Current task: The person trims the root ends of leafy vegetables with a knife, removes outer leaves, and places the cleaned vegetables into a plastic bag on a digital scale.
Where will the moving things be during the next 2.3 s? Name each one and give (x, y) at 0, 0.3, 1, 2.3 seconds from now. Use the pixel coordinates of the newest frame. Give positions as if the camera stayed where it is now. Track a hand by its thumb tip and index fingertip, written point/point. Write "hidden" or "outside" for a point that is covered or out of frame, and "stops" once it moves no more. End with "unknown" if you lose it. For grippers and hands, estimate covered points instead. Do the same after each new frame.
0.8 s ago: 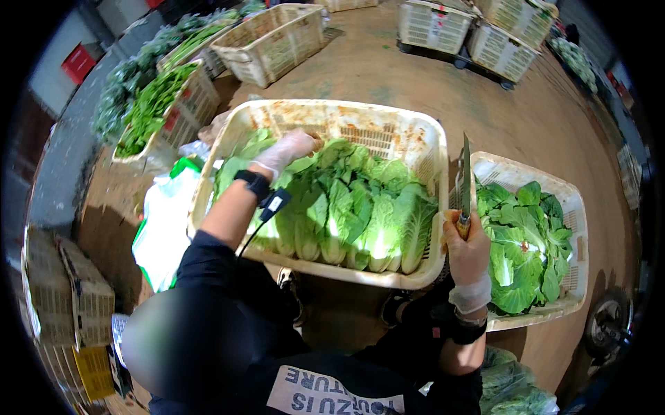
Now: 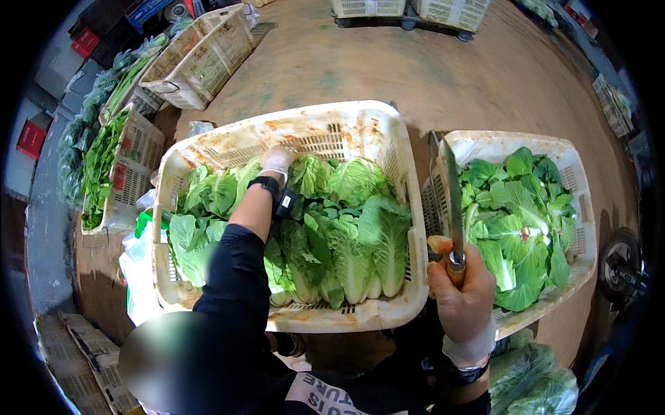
knife with wooden handle: (454, 213) (450, 212) (488, 249) (593, 207)
green leafy cabbage head: (293, 189) (290, 187) (451, 233) (534, 278)
left hand: (299, 155)/(284, 154) (289, 148)/(287, 148) (442, 247)/(479, 189) (571, 247)/(562, 217)
right hand: (432, 266)/(439, 247) (433, 267)/(439, 249) (458, 255)/(509, 213) (573, 245)/(571, 216)

